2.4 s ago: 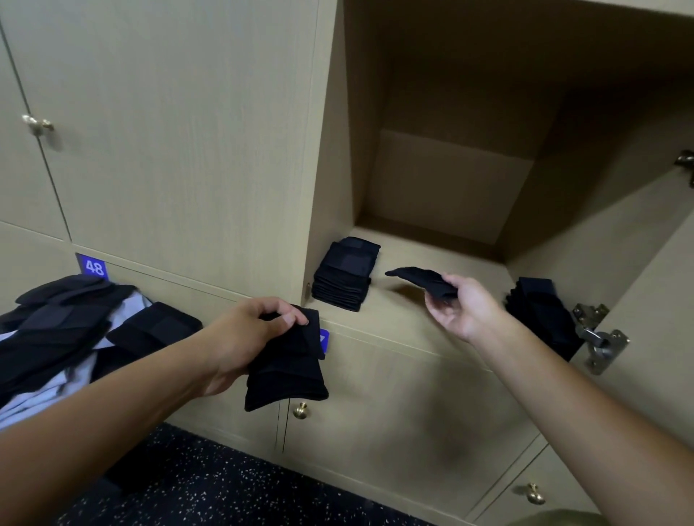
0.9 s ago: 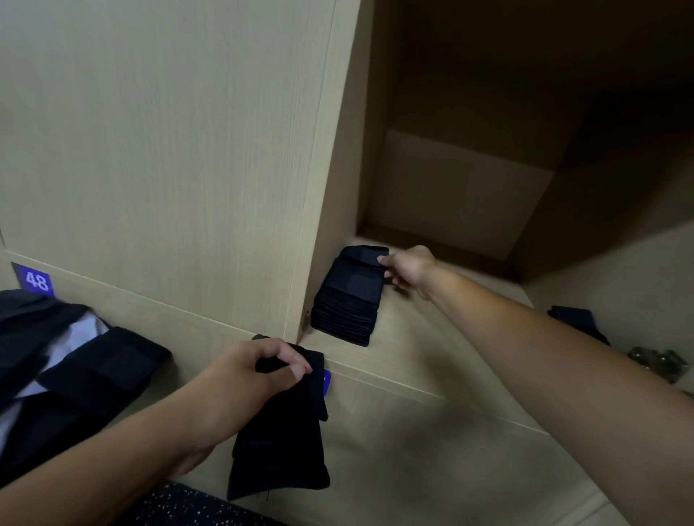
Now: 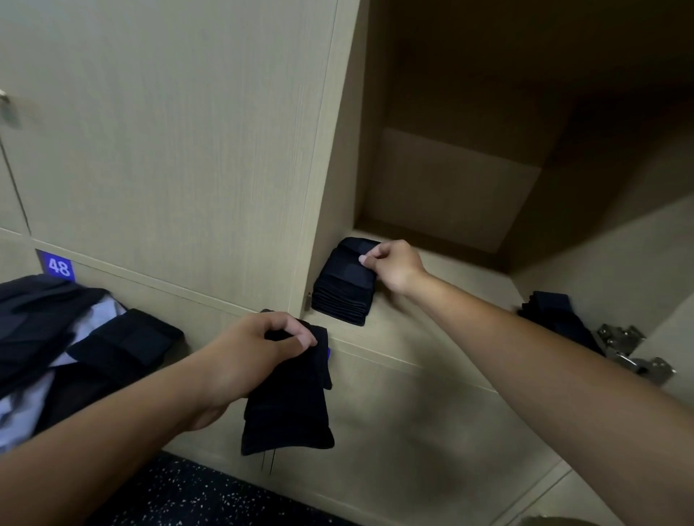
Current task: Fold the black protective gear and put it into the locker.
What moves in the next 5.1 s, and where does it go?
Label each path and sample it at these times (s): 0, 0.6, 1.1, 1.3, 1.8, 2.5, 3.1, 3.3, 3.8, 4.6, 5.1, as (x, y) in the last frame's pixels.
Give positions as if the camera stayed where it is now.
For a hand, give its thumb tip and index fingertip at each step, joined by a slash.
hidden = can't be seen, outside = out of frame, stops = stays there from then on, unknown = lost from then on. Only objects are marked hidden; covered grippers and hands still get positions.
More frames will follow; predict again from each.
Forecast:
black fabric wrist guard: (295, 360) (278, 345) (320, 334) (316, 324) (347, 288) (304, 320) (363, 366) (360, 348) (374, 297) (354, 261) (349, 264)
black fabric wrist guard: (286, 418) (277, 416) (316, 382) (308, 383) (280, 360) (270, 369) (297, 409) (304, 401) (311, 363) (287, 368) (285, 335)
left hand: (310, 335)/(320, 346) (295, 353)/(272, 286) (323, 341)/(317, 327) (313, 347)/(317, 332) (276, 340)/(268, 329) (284, 323)/(261, 330) (335, 334)/(321, 362) (330, 339)/(322, 356) (316, 329)/(317, 330) (292, 346)/(297, 336) (284, 336)/(271, 306)
right hand: (359, 259)/(362, 264) (315, 330)/(315, 331) (330, 324)/(330, 313) (328, 321)/(331, 309) (366, 296)/(371, 277) (344, 310)/(357, 285) (355, 328)/(349, 307) (361, 311)/(346, 310) (394, 287)/(399, 272) (375, 272)/(382, 252) (370, 251)/(378, 259)

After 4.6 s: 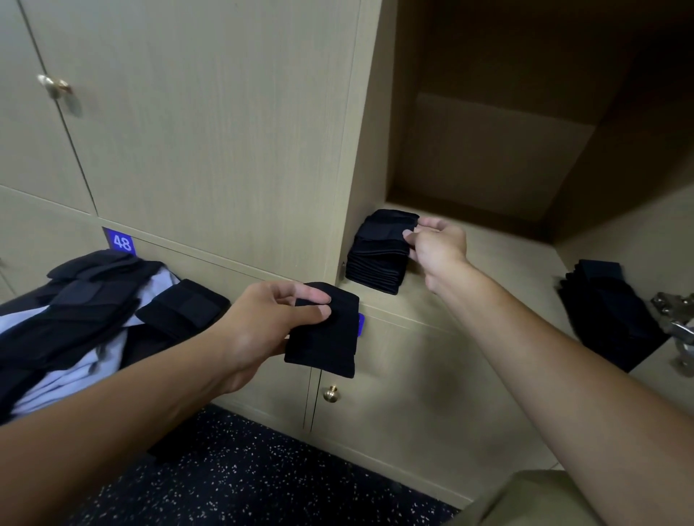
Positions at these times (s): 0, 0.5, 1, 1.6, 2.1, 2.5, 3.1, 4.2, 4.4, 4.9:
black fabric wrist guard: (324, 330) (321, 299) (344, 261) (373, 288) (374, 308) (421, 243) (409, 192) (397, 215) stops
left hand: (328, 310)/(332, 301) (321, 300)/(308, 273) (351, 285)/(340, 269) (352, 273)/(351, 273) (363, 279)/(359, 269) (347, 276)/(342, 259) (363, 300)/(363, 289) (349, 304)/(347, 299) (350, 308)/(349, 304) (344, 310)/(342, 305)
right hand: (408, 242)/(415, 222) (403, 221)/(411, 229) (363, 238)/(340, 258) (390, 263)/(370, 263) (383, 296)/(380, 289) (433, 246)/(431, 242) (423, 196)/(424, 187) (419, 219)/(411, 212) (411, 216)/(416, 208) (405, 216)/(397, 217)

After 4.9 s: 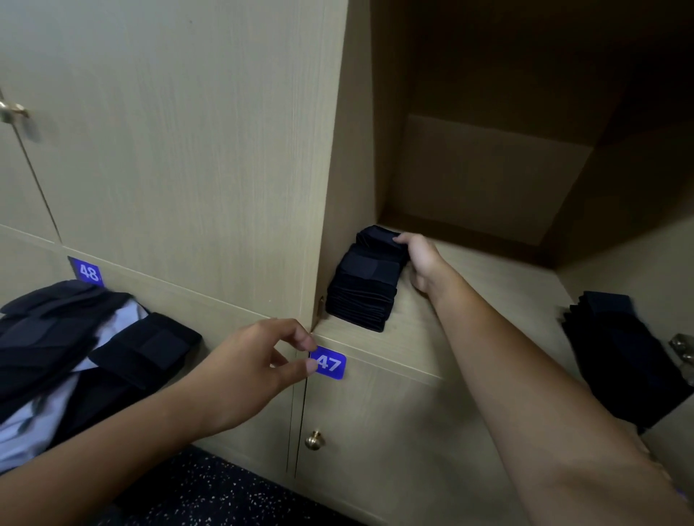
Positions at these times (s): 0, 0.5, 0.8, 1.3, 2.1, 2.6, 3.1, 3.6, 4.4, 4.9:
black fabric wrist guard: (147, 348) (147, 348) (147, 348) (147, 348) (147, 348) (147, 348) (147, 348) (133, 349) (157, 339) (160, 324)
black fabric wrist guard: hidden hidden hidden hidden hidden hidden (1, 353) (1, 353) (47, 325) (33, 323)
left hand: (317, 356)/(316, 349) (303, 367)/(302, 361) (310, 373)/(310, 368) (312, 381)/(312, 375) (288, 387)/(290, 373) (129, 411)/(132, 396) outside (16, 401)/(4, 329) (64, 338)/(44, 339) (55, 330)/(27, 333)
right hand: (394, 242)/(387, 242) (391, 233)/(380, 232) (371, 224)/(377, 234) (362, 238)/(364, 230) (367, 238)/(370, 233) (255, 325)/(274, 332) (142, 399)/(156, 362) (127, 375)/(148, 320) (152, 351)/(161, 325) (171, 336)/(180, 329)

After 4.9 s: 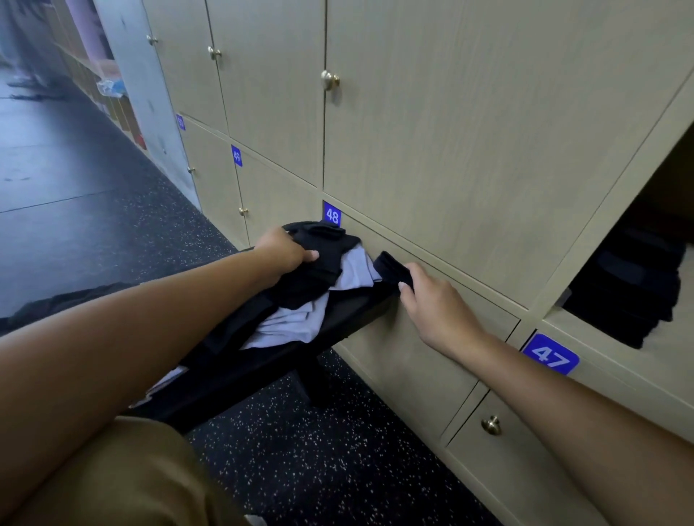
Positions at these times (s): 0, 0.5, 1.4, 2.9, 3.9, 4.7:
black fabric wrist guard: (395, 270) (407, 274) (431, 257) (562, 333) outside (665, 220)
black fabric wrist guard: (311, 245) (317, 218) (323, 202) (494, 356) (575, 365) (605, 366)
black fabric wrist guard: hidden (319, 234) (325, 228) (532, 400) (583, 421) (609, 424)
left hand: (320, 254)/(301, 251) (318, 205)/(310, 219) (324, 200)/(306, 200) (535, 292)/(511, 310) (580, 332)/(563, 339) (610, 338)/(594, 338)
right hand: (403, 282)/(407, 279) (419, 278)/(419, 273) (452, 256)/(439, 256) (617, 329)/(633, 295) outside outside

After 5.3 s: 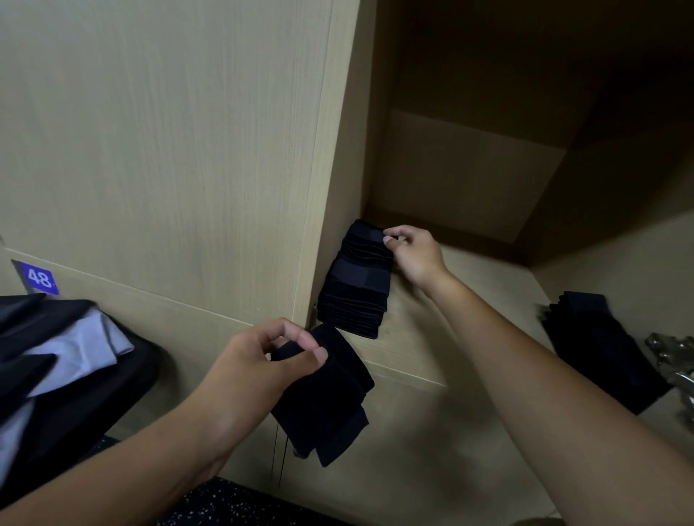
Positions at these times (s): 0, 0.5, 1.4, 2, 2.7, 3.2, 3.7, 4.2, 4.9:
black fabric wrist guard: (323, 382) (312, 353) (384, 271) (393, 262) (360, 264) (362, 273) stops
black fabric wrist guard: (336, 434) (341, 415) (300, 394) (304, 400) (292, 399) (301, 377) (329, 368) (324, 318) (398, 232)
left hand: (325, 353)/(319, 356) (303, 344)/(299, 314) (287, 366)/(284, 339) (297, 373)/(296, 344) (285, 371)/(284, 344) (283, 353)/(281, 319) (315, 335)/(309, 298) (308, 320)/(306, 324) (335, 362)/(325, 338)
right hand: (385, 237)/(381, 234) (396, 241)/(384, 253) (400, 282)/(393, 266) (419, 273)/(400, 268) (384, 273)/(388, 273) (355, 274)/(363, 286) (335, 345)/(329, 323) (343, 325)/(336, 306) (421, 237)/(418, 230)

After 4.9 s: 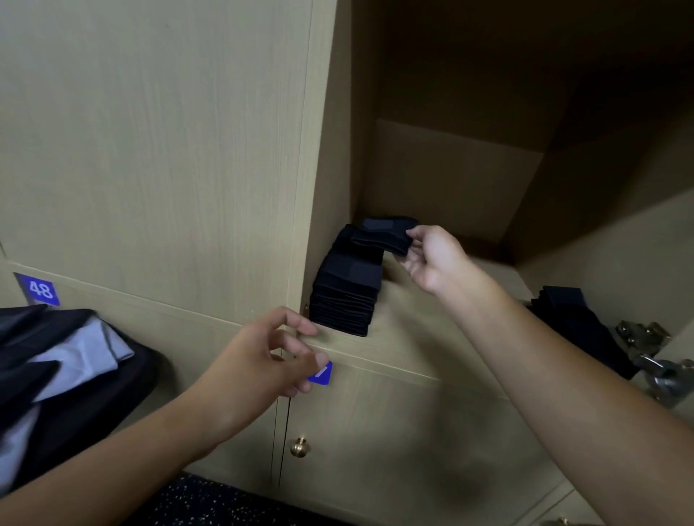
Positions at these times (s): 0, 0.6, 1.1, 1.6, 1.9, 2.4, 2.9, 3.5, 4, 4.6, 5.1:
black fabric wrist guard: (384, 234) (365, 225) (361, 236) stops
black fabric wrist guard: (20, 321) (20, 321) (20, 321) (20, 321) (20, 321) (16, 323) (12, 324) (23, 320) (21, 298) (155, 299) (205, 306)
black fabric wrist guard: (61, 326) (61, 326) (61, 326) (61, 326) (61, 326) (59, 326) (57, 325) (57, 323) (38, 305) (170, 311) (285, 325)
left hand: (324, 356)/(315, 334) (293, 363)/(290, 356) (294, 367)/(291, 355) (277, 364)/(277, 352) (240, 372)/(237, 361) (28, 375)/(23, 373) (33, 340)/outside (10, 342)/outside outside (137, 320)/(130, 302) (213, 328)/(231, 306)
right hand: (406, 239)/(401, 232) (381, 228)/(387, 217) (378, 234)/(385, 242) (381, 237)/(384, 242) (350, 272)/(354, 281) (155, 393)/(166, 394) (144, 388)/(158, 388) (184, 384)/(195, 386) (187, 381)/(195, 381) (185, 277)/(159, 302) (275, 272)/(231, 293)

